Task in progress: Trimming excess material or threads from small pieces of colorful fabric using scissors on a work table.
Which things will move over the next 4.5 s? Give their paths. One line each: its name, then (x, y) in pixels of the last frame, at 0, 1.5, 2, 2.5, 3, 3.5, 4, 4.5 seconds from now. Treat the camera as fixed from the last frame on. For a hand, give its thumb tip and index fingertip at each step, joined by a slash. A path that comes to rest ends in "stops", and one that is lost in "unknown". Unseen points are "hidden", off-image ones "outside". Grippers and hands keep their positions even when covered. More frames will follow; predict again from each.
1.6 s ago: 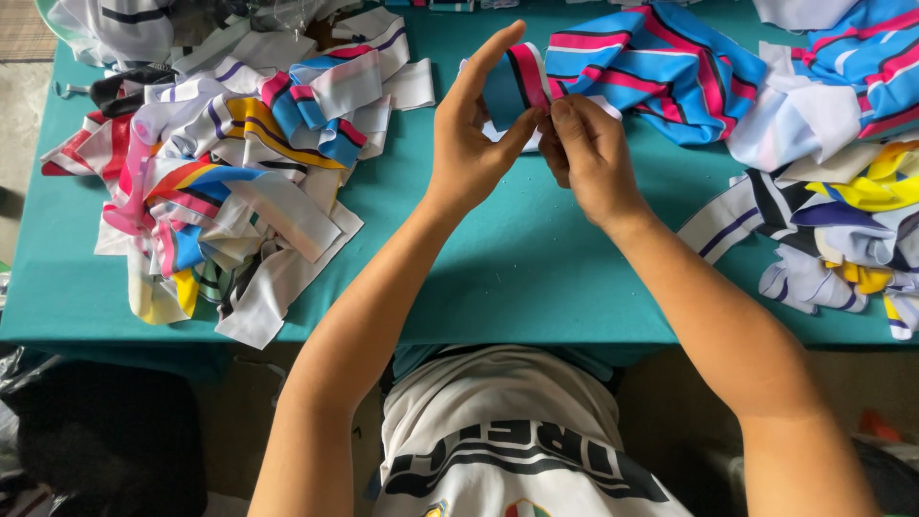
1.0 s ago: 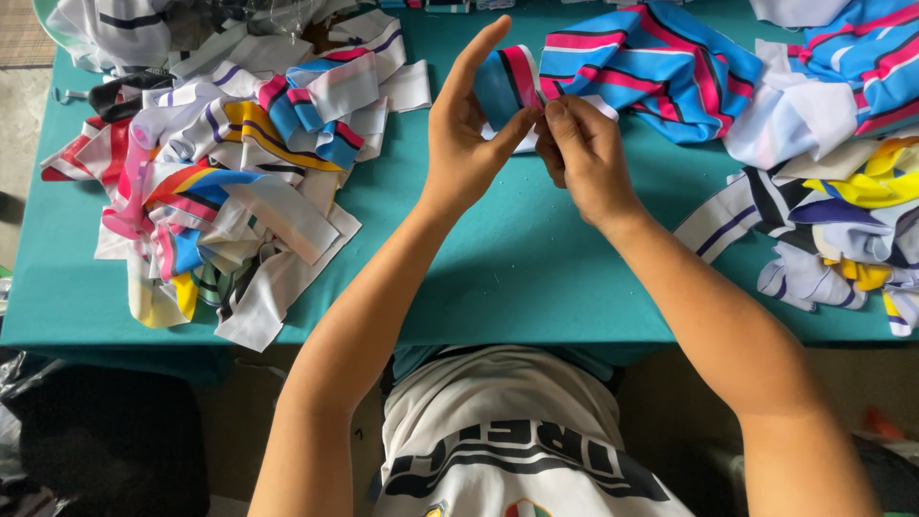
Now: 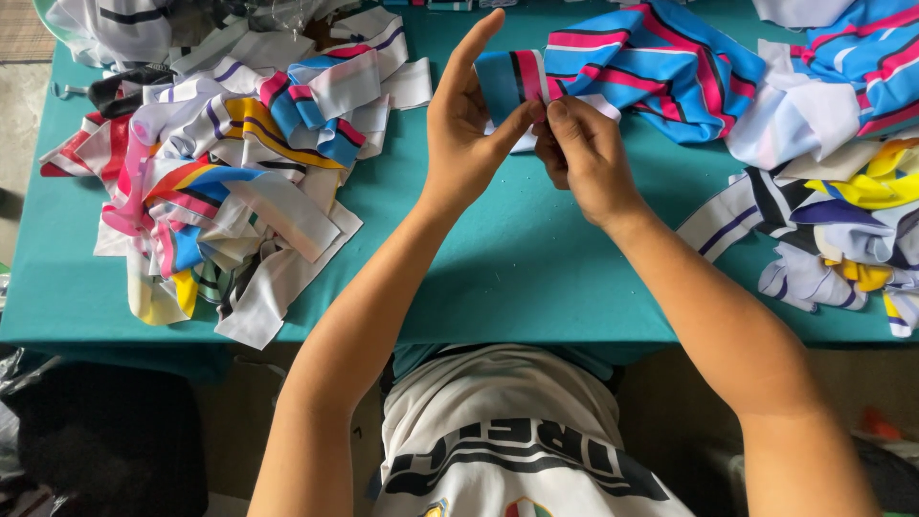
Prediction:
blue fabric strip with pink, black and white stripes: (511, 82) (535, 87) (569, 103) (516, 109) (517, 95) (498, 88) (552, 103) (541, 116)
thread snips with green handle: hidden (586, 93) (632, 85) (595, 93) (592, 92) (600, 89) (621, 78) (599, 87)
left hand: (539, 101)/(495, 21) (531, 100)/(519, 25) (506, 73)/(531, 143) (515, 80)/(501, 120) (534, 97)/(509, 142) (512, 86)/(522, 74) (544, 109)/(517, 56) (542, 111)/(547, 76)
right hand: (553, 105)/(539, 136) (567, 118)/(568, 123) (603, 112)/(602, 113) (558, 108)/(555, 119) (537, 111)/(539, 90) (561, 100)/(553, 105) (580, 87)/(588, 92) (554, 104)/(558, 110)

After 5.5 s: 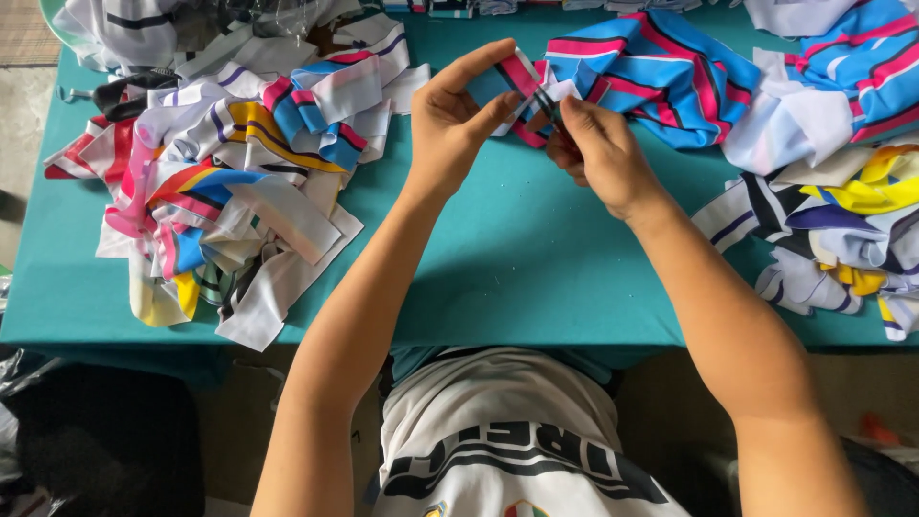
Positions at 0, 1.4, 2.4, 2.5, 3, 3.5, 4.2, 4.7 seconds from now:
blue fabric strip with pink, black and white stripes: (507, 85) (520, 93) (519, 91) (521, 93) (529, 103) stops
left hand: (518, 94)/(511, 49) (534, 118)/(537, 63) (538, 115)/(533, 59) (538, 117)/(535, 60) (544, 124)/(547, 64) (551, 128)/(547, 62) (547, 127)/(542, 54) (553, 132)/(549, 58)
right hand: (567, 98)/(532, 131) (566, 98)/(551, 137) (568, 95)/(557, 139) (569, 96)/(555, 138) (565, 95)/(564, 143) (568, 95)/(569, 141) stops

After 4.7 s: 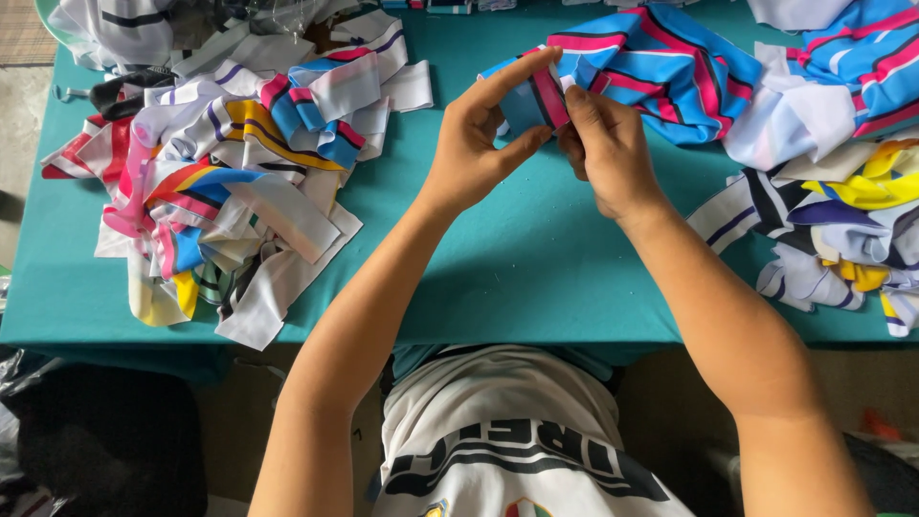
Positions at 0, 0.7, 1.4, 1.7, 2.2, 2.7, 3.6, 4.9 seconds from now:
blue fabric strip with pink, black and white stripes: (533, 102) (536, 104) (540, 108) (539, 107) (541, 107) (543, 107) (548, 113) (551, 117)
left hand: (552, 129)/(548, 53) (552, 134)/(552, 52) (558, 140)/(554, 55) (559, 140)/(553, 56) (562, 142)/(555, 51) (564, 145)/(552, 44) (571, 155)/(558, 46) (575, 158)/(560, 44)
right hand: (570, 91)/(574, 136) (572, 90)/(572, 134) (578, 89)/(575, 135) (577, 90)/(568, 128) (579, 88)/(576, 133) (578, 88)/(581, 136) (581, 86)/(578, 129) (588, 80)/(580, 130)

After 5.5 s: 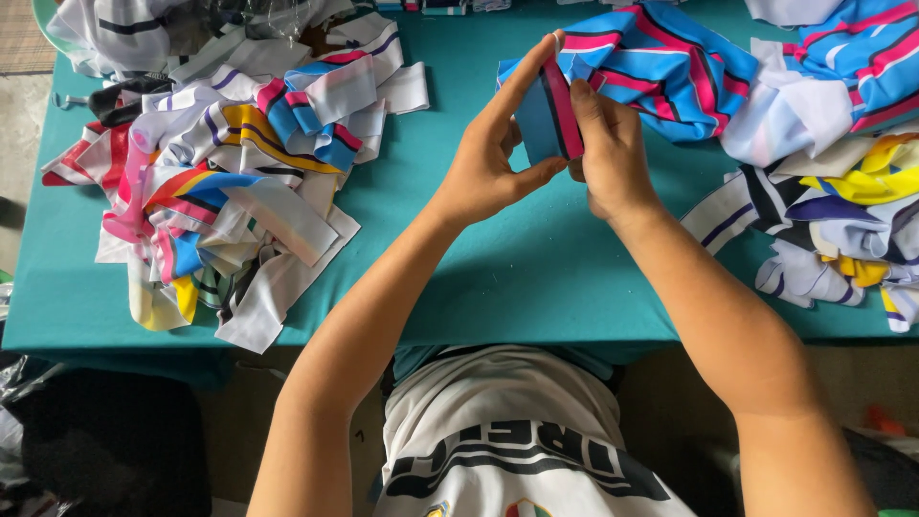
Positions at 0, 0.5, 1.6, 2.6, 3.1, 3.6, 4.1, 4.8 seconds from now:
thread snips with green handle: hidden (569, 95) hidden hidden (579, 114) stops
right hand: (577, 82)/(579, 130) (577, 86)/(570, 136) (580, 82)/(579, 131) (580, 80)/(580, 128) (587, 77)/(563, 123) (586, 100)/(584, 128) stops

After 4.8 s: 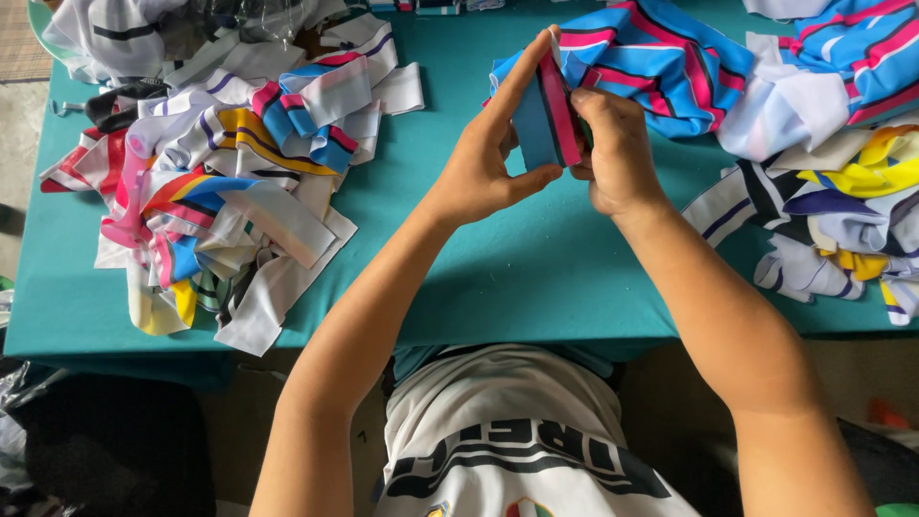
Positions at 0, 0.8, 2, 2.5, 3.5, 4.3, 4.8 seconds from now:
blue fabric strip with pink, black and white stripes: (544, 118) (545, 123) (522, 102) (552, 134) (500, 89) (495, 94) (497, 123)
thread snips with green handle: (577, 115) (580, 114) (580, 93) (593, 57) (535, 35) (542, 73) (547, 90)
left hand: (560, 165)/(545, 39) (562, 169)/(546, 43) (554, 150)/(521, 30) (563, 198)/(554, 63) (496, 85)/(488, 120) (505, 95)/(495, 85) (509, 102)/(502, 47)
right hand: (576, 93)/(577, 125) (580, 90)/(575, 119) (589, 66)/(562, 114) (551, 84)/(554, 82) (506, 67)/(524, 69) (515, 96)/(520, 105) (528, 114)/(523, 112)

